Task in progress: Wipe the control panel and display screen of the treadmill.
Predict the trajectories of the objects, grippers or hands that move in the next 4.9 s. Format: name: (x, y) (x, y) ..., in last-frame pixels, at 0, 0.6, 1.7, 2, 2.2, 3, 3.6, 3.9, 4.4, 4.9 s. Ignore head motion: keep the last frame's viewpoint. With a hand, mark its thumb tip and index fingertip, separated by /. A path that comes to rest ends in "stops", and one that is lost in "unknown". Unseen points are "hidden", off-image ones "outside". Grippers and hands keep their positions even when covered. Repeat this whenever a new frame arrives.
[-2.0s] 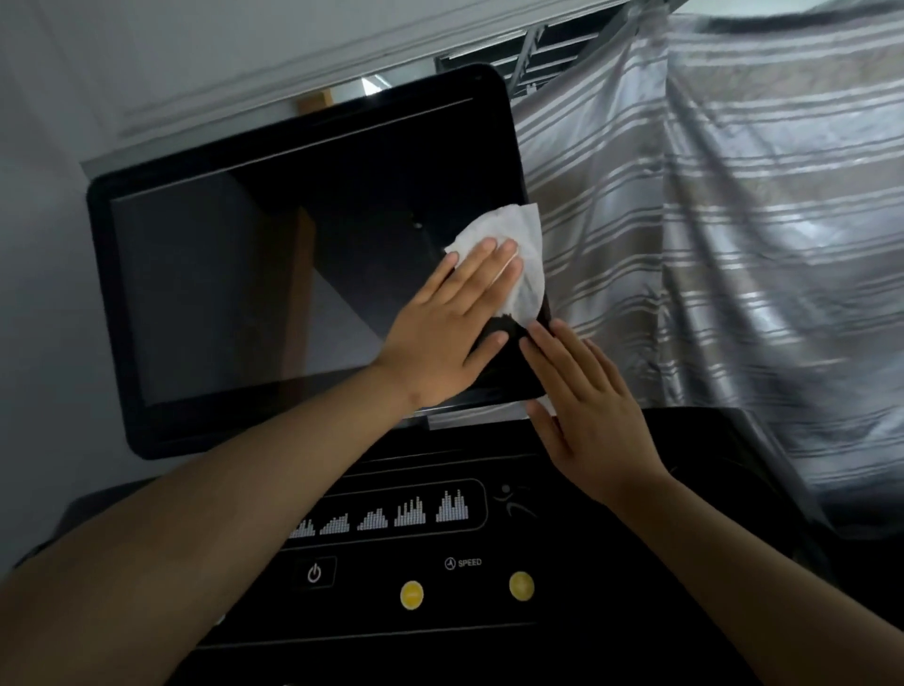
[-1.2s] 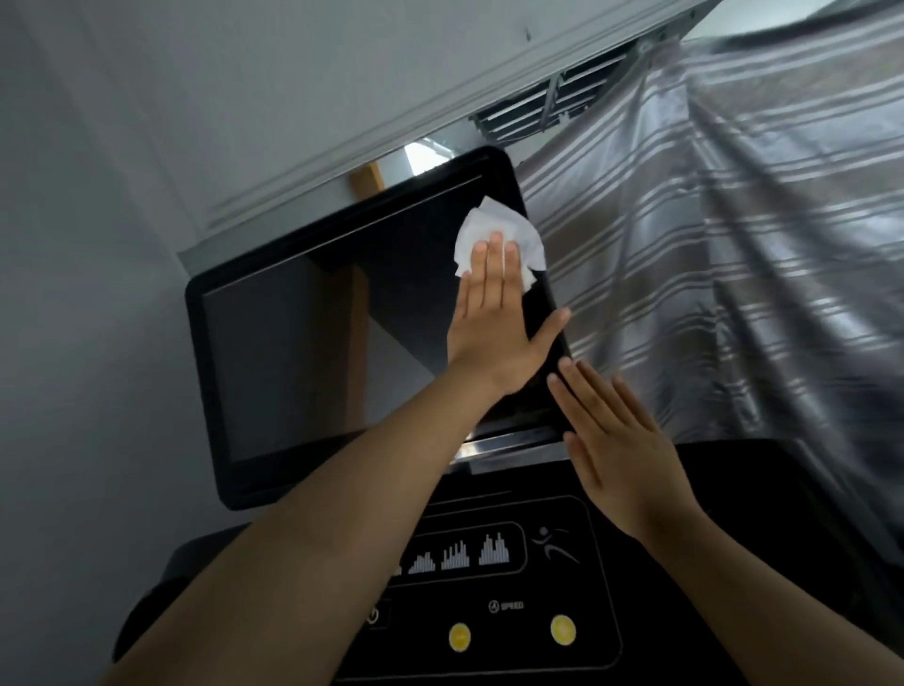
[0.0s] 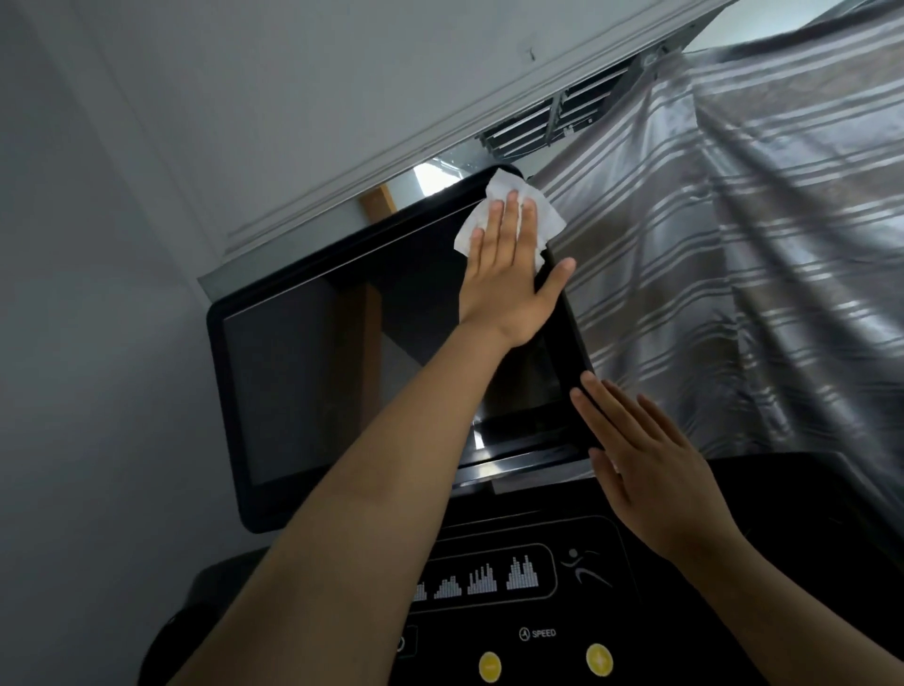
white cleaning wipe: (510, 219) (511, 222) (497, 227) (464, 177) (464, 181) (490, 267) (470, 184) (489, 261) (509, 362) (524, 405)
left hand: (562, 258)/(520, 200) (579, 255)/(519, 197) (563, 268)/(515, 207) (536, 195)/(474, 153) (543, 212)/(480, 159) (576, 301)/(509, 242) (553, 199)/(486, 155) (575, 301)/(510, 236) (596, 415)/(537, 345) (596, 492)/(565, 396)

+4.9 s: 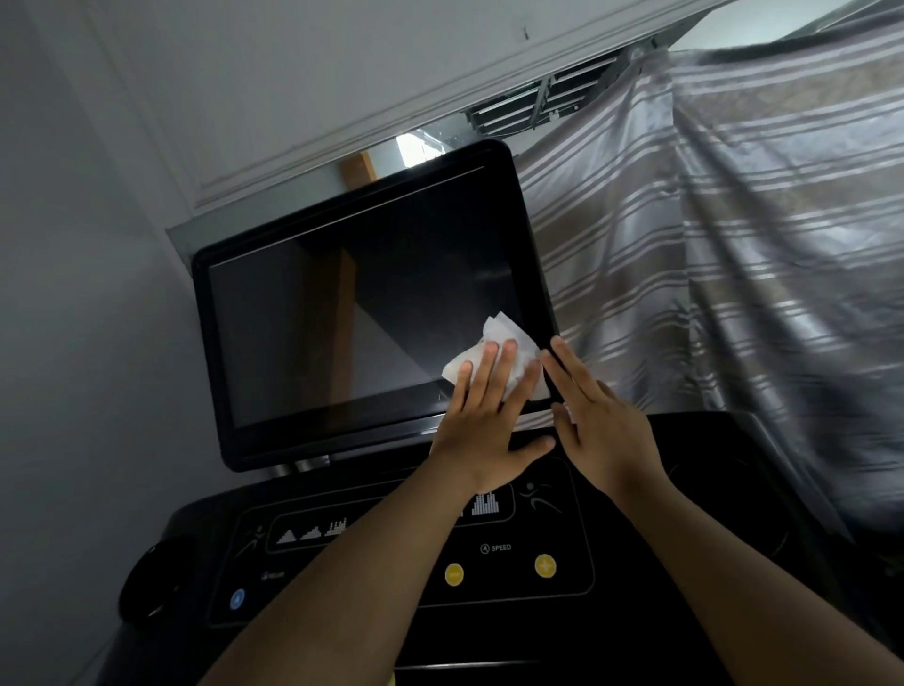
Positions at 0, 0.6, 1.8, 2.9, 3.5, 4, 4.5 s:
white cleaning wipe: (497, 359) (482, 369) (470, 363) (427, 253) (422, 248) (460, 268) (414, 158)
left hand: (553, 435)/(534, 354) (515, 442)/(505, 365) (487, 426)/(496, 362) (487, 290)/(453, 236) (464, 280)/(447, 231) (504, 320)/(489, 260) (474, 176)/(444, 139)
right hand: (557, 406)/(546, 350) (559, 401)/(550, 351) (498, 352)/(502, 309) (501, 355)/(503, 310) stops

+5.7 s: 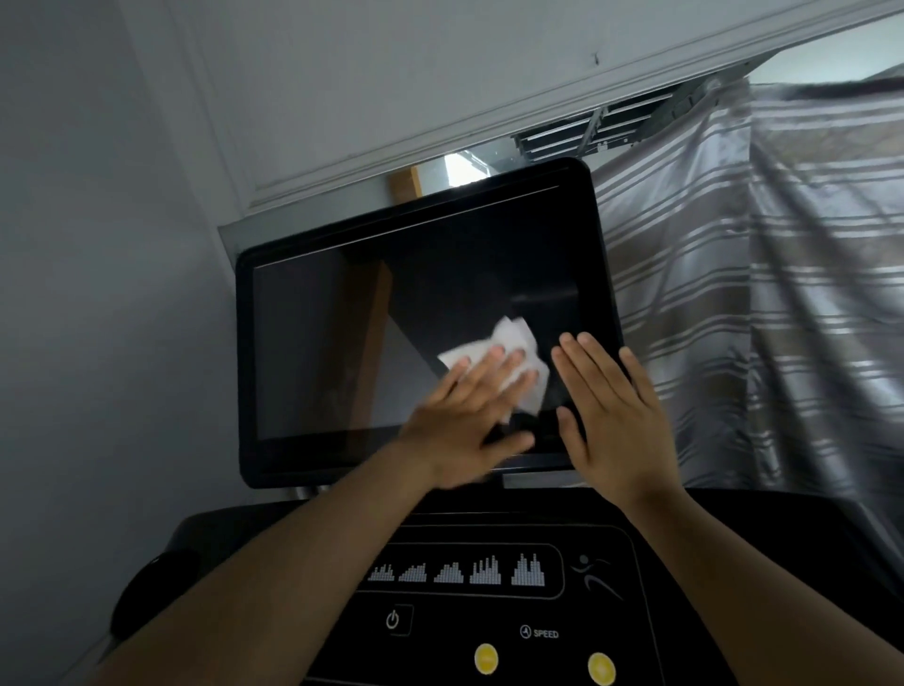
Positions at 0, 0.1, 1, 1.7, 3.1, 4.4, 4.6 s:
white cleaning wipe: (501, 366) (482, 310) (457, 241) (484, 420) (482, 422) (452, 411) (440, 317)
left hand: (530, 435)/(533, 363) (523, 370)/(515, 304) (524, 295)/(489, 228) (561, 514)/(525, 414) (556, 491)/(512, 400) (518, 466)/(479, 391) (521, 350)/(465, 296)
right hand: (564, 400)/(566, 345) (563, 398)/(565, 343) (562, 400)/(564, 346) (565, 400)/(565, 346) (568, 399)/(568, 344) (536, 379)/(530, 327) (540, 381)/(532, 329)

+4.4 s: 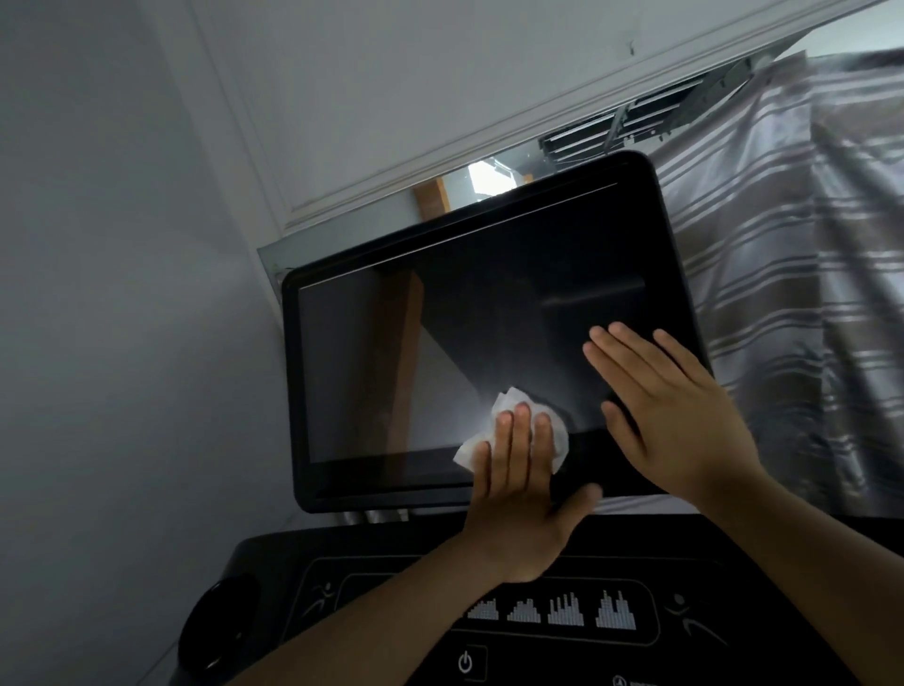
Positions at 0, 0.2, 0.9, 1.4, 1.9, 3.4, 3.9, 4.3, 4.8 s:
white cleaning wipe: (517, 433) (495, 331) (521, 413) (481, 287) (486, 252) (452, 236) (477, 422) (521, 447) (506, 451)
left hand: (600, 496)/(543, 409) (587, 363)/(520, 306) (584, 480)/(551, 398) (570, 327)/(501, 264) (559, 297)/(512, 231) (538, 274)/(471, 214) (568, 502)/(507, 402) (621, 558)/(556, 428) (569, 546)/(540, 438)

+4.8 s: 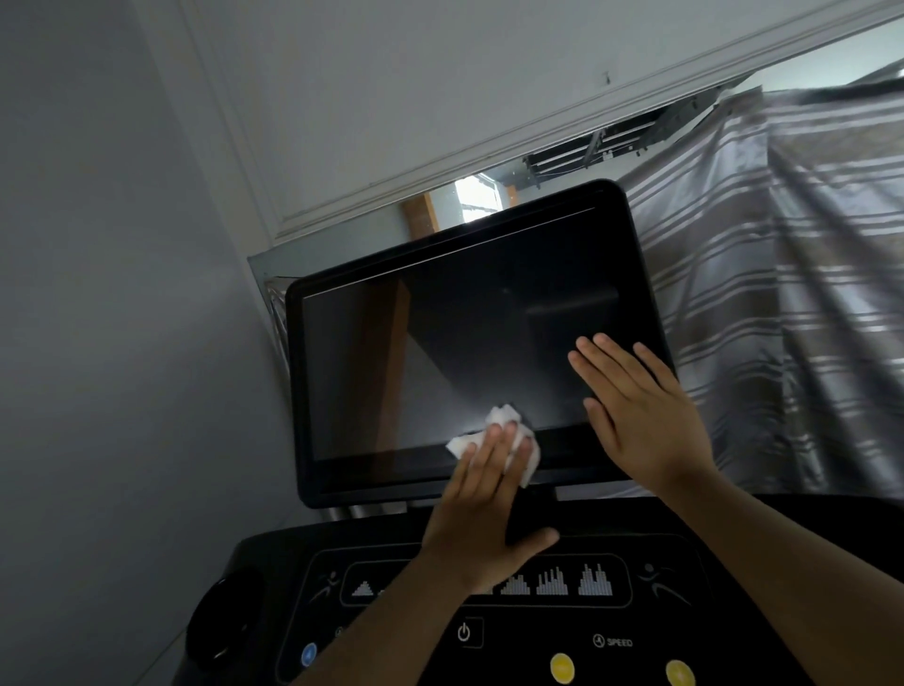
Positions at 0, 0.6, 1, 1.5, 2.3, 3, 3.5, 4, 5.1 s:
white cleaning wipe: (499, 444) (423, 349) (432, 365) (442, 431) (437, 389) (449, 395) (405, 263) (403, 266) (380, 277)
left hand: (555, 527)/(529, 432) (472, 393)/(449, 330) (488, 424)/(458, 353) (492, 500)/(471, 420) (504, 436)/(461, 373) (518, 460)/(477, 383) (472, 284)/(424, 241) (460, 295)/(426, 245) (438, 298)/(403, 259)

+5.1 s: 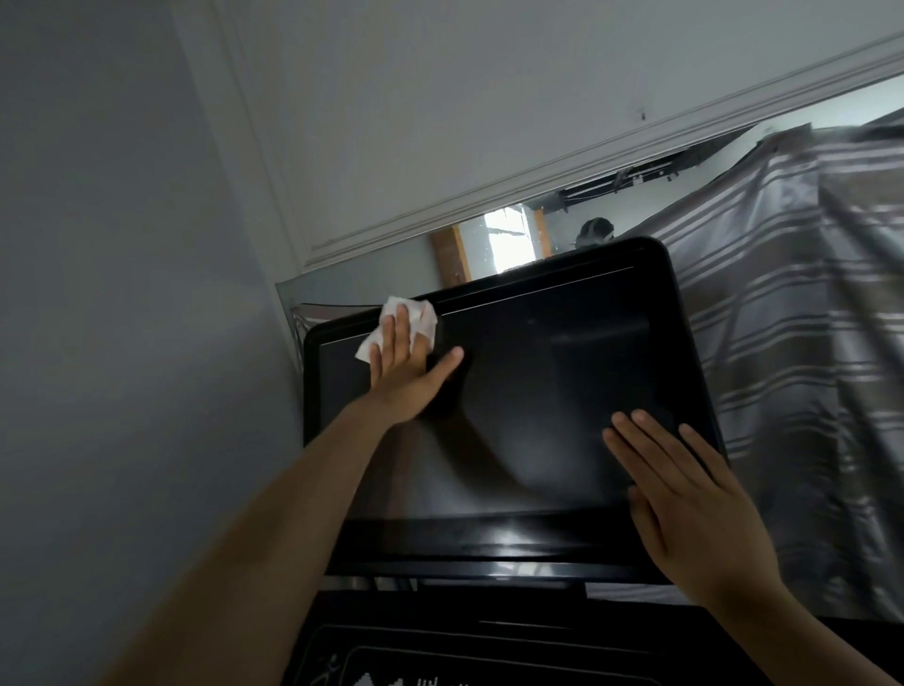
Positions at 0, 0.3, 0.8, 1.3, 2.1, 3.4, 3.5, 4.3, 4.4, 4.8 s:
white cleaning wipe: (400, 330) (402, 355) (400, 397) (390, 323) (381, 356) (361, 326) (360, 331) (401, 540) (405, 539) (362, 517)
left hand: (460, 354)/(424, 310) (474, 393)/(426, 335) (469, 447)/(429, 380) (456, 350)/(411, 304) (435, 379)/(407, 340) (414, 342)/(381, 309) (417, 348)/(380, 312) (447, 632)/(434, 533) (455, 629)/(438, 530) (409, 561)/(377, 495)
right hand: (637, 486)/(616, 428) (638, 484)/(617, 428) (636, 481)/(617, 425) (638, 484)/(619, 426) (585, 463)/(573, 415) stops

